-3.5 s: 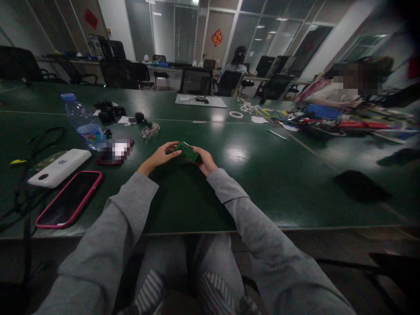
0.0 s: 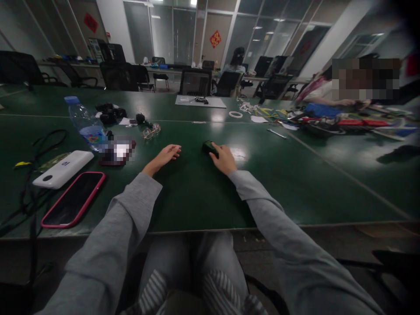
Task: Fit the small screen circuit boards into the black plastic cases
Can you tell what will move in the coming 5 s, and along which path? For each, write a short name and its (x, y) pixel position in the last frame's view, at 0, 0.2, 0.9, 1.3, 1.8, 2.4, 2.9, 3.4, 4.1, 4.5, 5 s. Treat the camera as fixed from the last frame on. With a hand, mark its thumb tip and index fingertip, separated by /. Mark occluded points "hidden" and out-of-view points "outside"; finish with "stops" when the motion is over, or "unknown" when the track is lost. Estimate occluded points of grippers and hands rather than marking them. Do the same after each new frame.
black plastic case: (209, 150) (184, 144) (187, 153) (189, 151) (189, 151) (189, 151) (190, 152) (187, 155) stops
left hand: (179, 147)/(181, 147) (173, 138)/(181, 144) (186, 156)/(186, 152) (186, 154)/(185, 153) (187, 154)/(184, 154) (185, 152)/(185, 150) (180, 143)/(184, 148) (179, 157)/(181, 151) (177, 156)/(179, 154) stops
right hand: (211, 152)/(213, 143) (191, 140)/(184, 141) (191, 148)/(187, 151) (189, 151)/(189, 150) (189, 151)/(188, 151) (189, 151)/(190, 150) (190, 150)/(192, 146) (188, 152)/(188, 150) (188, 153)/(186, 150) (188, 153)/(188, 150) (200, 148)/(200, 144)

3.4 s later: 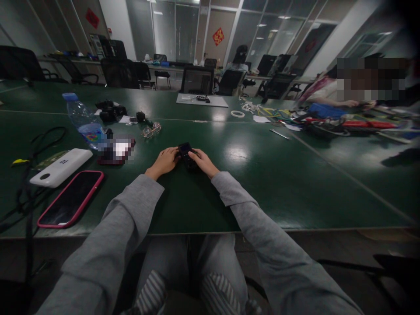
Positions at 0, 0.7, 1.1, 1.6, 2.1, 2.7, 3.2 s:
black plastic case: (188, 156) (187, 157) (188, 157) (189, 157) (189, 157) (187, 156) (200, 142)
right hand: (189, 152)/(188, 150) (188, 154)/(187, 150) (189, 153)/(188, 150) (201, 148)/(200, 144) (202, 149)/(199, 145) (183, 164)/(187, 147) (198, 148)/(207, 132)

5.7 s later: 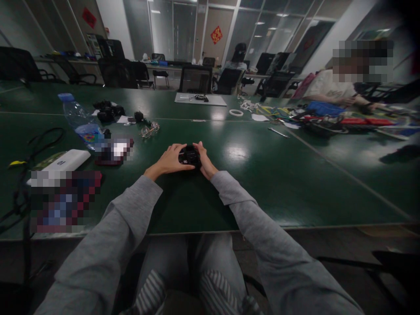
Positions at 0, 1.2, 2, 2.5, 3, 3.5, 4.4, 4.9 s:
left hand: (193, 169)/(188, 145) (190, 172)/(189, 143) (192, 164)/(187, 141) (183, 156)/(182, 148) stops

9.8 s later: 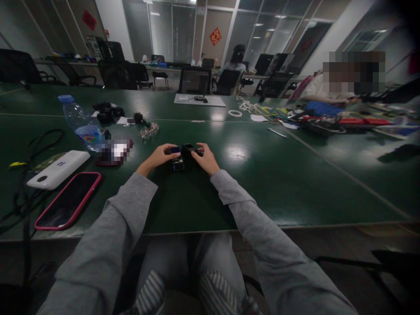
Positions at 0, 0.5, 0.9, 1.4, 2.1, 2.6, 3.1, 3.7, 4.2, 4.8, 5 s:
green circuit board with small screen: (177, 158) (173, 156) (168, 159) (168, 158) (166, 157) (169, 154) (168, 154) (169, 152) stops
black plastic case: (190, 155) (194, 153) (195, 152) (193, 148) (194, 150) (195, 149) (195, 149) (194, 151) (195, 150) stops
left hand: (179, 155)/(178, 148) (171, 155)/(172, 148) (168, 149)/(167, 148) (169, 155)/(167, 149) (168, 148)/(165, 150) (171, 149)/(168, 149) (166, 147)/(164, 153) (172, 153)/(165, 147) (172, 147)/(168, 145) stops
right hand: (192, 153)/(196, 144) (201, 148)/(199, 148) (196, 149)/(198, 145) (196, 150)/(197, 147) (194, 150)/(198, 146) (195, 151)/(199, 146) (199, 148)/(199, 147) (202, 148)/(202, 147) (195, 153)/(198, 145) (203, 145)/(202, 147) (202, 145)/(203, 145)

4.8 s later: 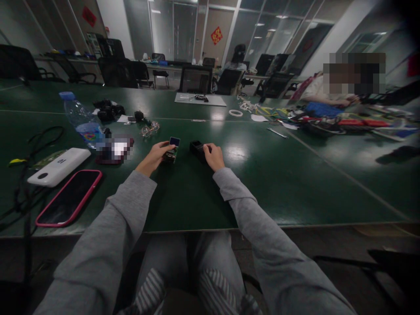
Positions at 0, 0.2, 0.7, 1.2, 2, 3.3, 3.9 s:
green circuit board with small screen: (172, 151) (172, 150) (172, 150) (175, 154) (176, 153) (182, 152) (182, 152)
left hand: (175, 146)/(172, 141) (175, 146)/(170, 141) (176, 146)/(172, 144) (178, 149)/(174, 151) (174, 147)/(173, 148) (173, 148)/(174, 151) (174, 148)/(175, 151)
right hand: (204, 145)/(203, 146) (203, 144)/(204, 144) (198, 153)/(202, 144) (198, 153)/(203, 144) (199, 151)/(204, 142) (205, 145)/(206, 147) (200, 152)/(205, 143)

